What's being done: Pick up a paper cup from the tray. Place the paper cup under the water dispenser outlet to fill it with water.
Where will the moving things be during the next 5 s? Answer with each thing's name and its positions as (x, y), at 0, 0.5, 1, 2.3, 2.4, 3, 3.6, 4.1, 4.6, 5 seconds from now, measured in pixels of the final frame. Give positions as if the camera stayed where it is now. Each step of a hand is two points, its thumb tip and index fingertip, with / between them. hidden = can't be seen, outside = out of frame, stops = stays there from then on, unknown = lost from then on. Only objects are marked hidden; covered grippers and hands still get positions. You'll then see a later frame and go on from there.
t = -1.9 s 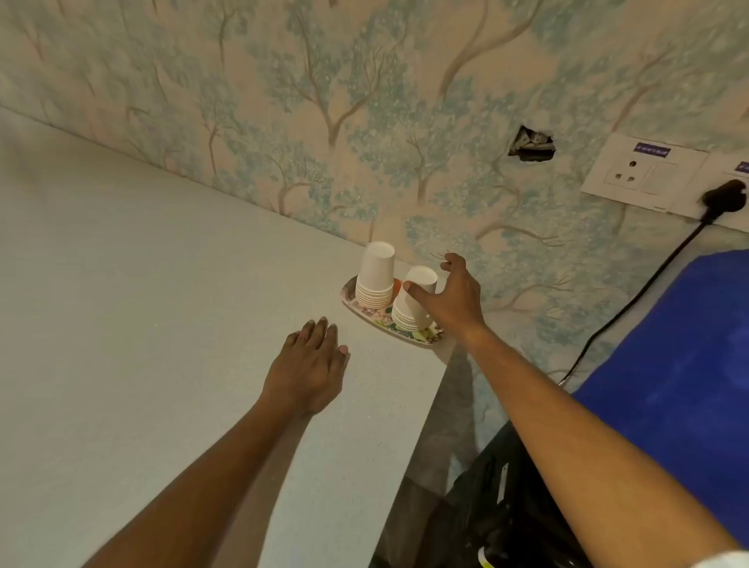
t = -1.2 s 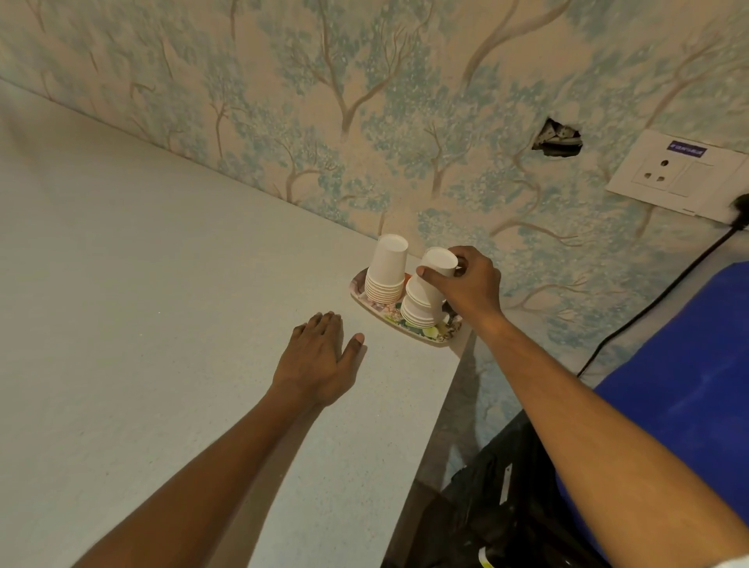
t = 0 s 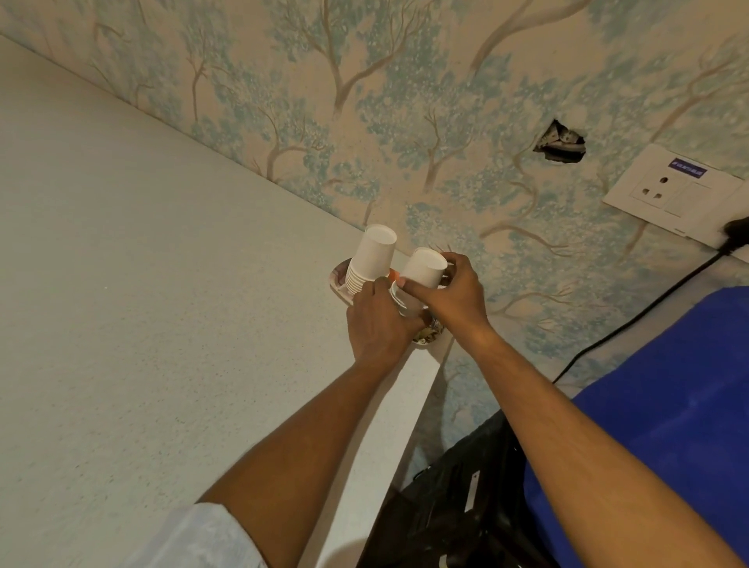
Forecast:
white paper cup: (421, 273) (419, 277) (421, 278) (419, 277) (420, 276) (436, 252) (487, 259) (523, 319) (551, 359) (563, 402)
left hand: (427, 315)/(395, 293) (411, 315)/(391, 289) (420, 319)/(392, 290) (420, 314)/(393, 291) (421, 314)/(393, 290) (433, 323)/(393, 290) (465, 288)/(434, 260) (568, 293)/(515, 275) (532, 328)/(511, 343) (527, 388)/(525, 414)
right hand: (398, 286)/(436, 261) (390, 302)/(436, 266) (388, 301)/(440, 269) (391, 303)/(437, 270) (393, 302)/(438, 271) (413, 273)/(459, 246) (457, 285)/(506, 251) (493, 354)/(542, 303) (551, 381)/(581, 337) (541, 412)/(576, 363)

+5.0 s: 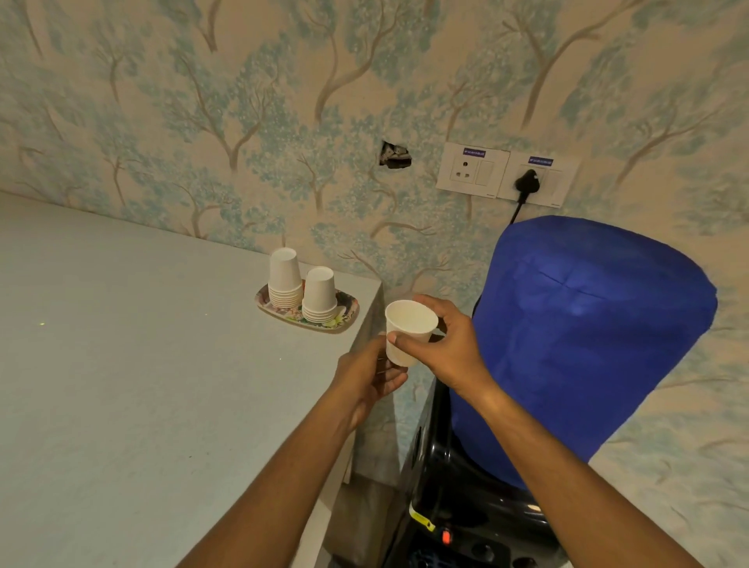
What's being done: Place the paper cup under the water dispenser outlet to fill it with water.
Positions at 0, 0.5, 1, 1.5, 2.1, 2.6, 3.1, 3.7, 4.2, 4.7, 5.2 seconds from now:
white paper cup: (408, 329) (416, 347) (433, 376) (482, 446) (518, 522) (495, 561) outside outside outside outside (478, 567)
left hand: (386, 328)/(399, 350) (398, 331)/(401, 360) (415, 361)/(423, 390) (468, 437)/(463, 448) (506, 515)/(503, 522) (480, 555)/(476, 560) outside outside (473, 565)/(472, 561) (477, 557)/(472, 557) (477, 547)/(469, 553)
right hand: (391, 339)/(410, 301) (396, 364)/(421, 321) (417, 395)/(439, 356) (468, 470)/(491, 427) (500, 544)/(526, 501) outside/(504, 546) outside outside outside/(476, 567) outside/(475, 567) (455, 564)/(475, 545)

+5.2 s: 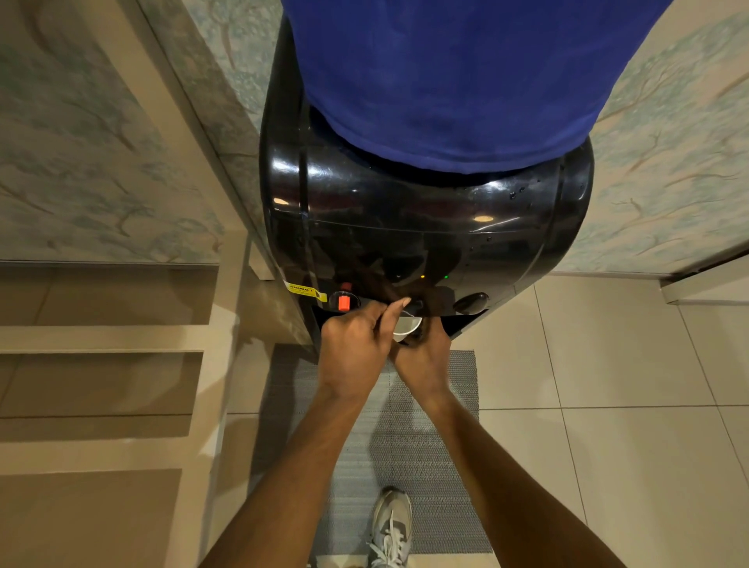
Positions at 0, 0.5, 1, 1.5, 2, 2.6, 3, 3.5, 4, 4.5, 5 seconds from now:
left hand: (398, 303)/(388, 314) (398, 302)/(386, 317) (398, 302)/(386, 316) (398, 304)/(387, 317) (398, 303)/(388, 317) (398, 303)/(388, 315) (398, 302)/(386, 316) (398, 301)/(385, 316) (398, 302)/(386, 314) (397, 317)/(384, 330) (398, 317)/(385, 331)

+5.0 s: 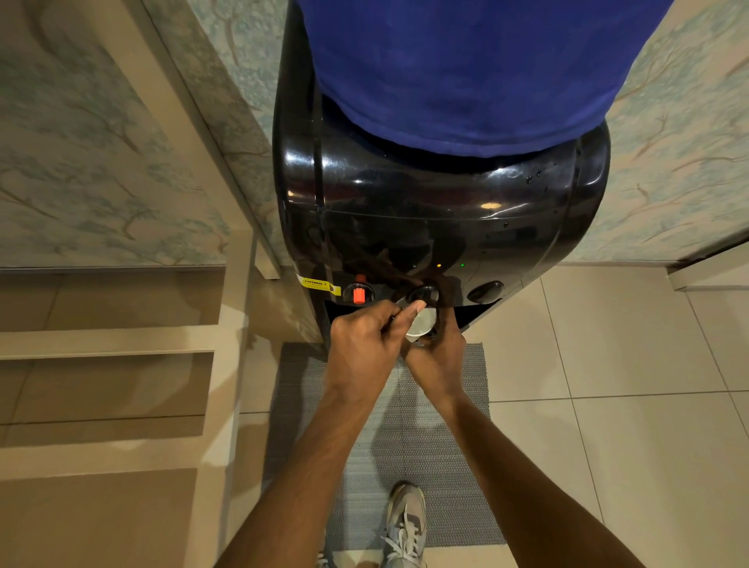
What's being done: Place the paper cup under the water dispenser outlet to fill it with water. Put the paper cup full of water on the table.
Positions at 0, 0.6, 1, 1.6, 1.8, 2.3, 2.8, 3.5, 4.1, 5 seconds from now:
white paper cup: (423, 321) (423, 320) (414, 321) (399, 347) (387, 355) (383, 352) (355, 331) hidden hidden hidden
left hand: (414, 308)/(400, 323) (409, 313)/(405, 324) (384, 320)/(391, 318) (355, 333)/(368, 344) (356, 331)/(376, 341) (365, 337)/(378, 344) (328, 311)/(347, 317) unknown
right hand: (390, 329)/(421, 293) (396, 331)/(421, 297) (390, 333)/(422, 294) (374, 365)/(409, 325) (366, 374)/(400, 329) (358, 377)/(393, 329) (312, 369)/(363, 288) unknown

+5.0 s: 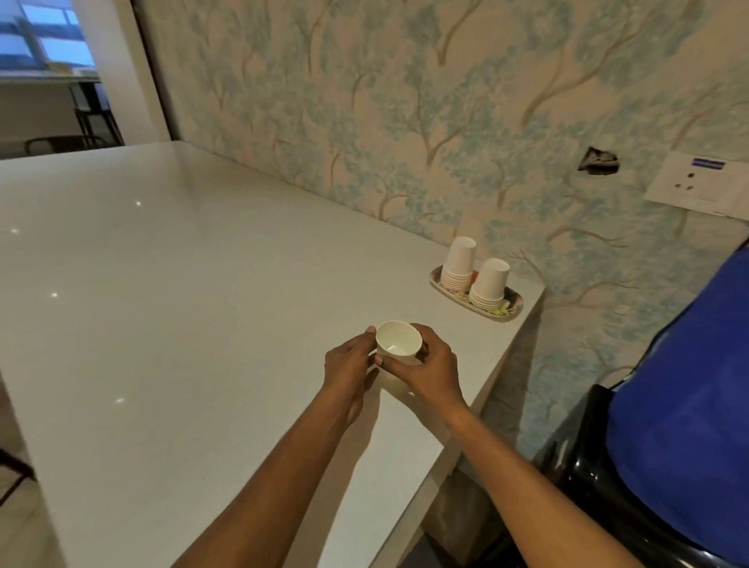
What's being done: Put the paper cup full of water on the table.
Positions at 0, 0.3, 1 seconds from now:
white paper cup: (398, 345) (381, 345) (378, 346)
left hand: (372, 331)/(377, 334) (358, 334)/(364, 338) (351, 334)/(361, 344)
right hand: (378, 361)/(398, 332) (360, 360)/(382, 332) (363, 371)/(387, 333)

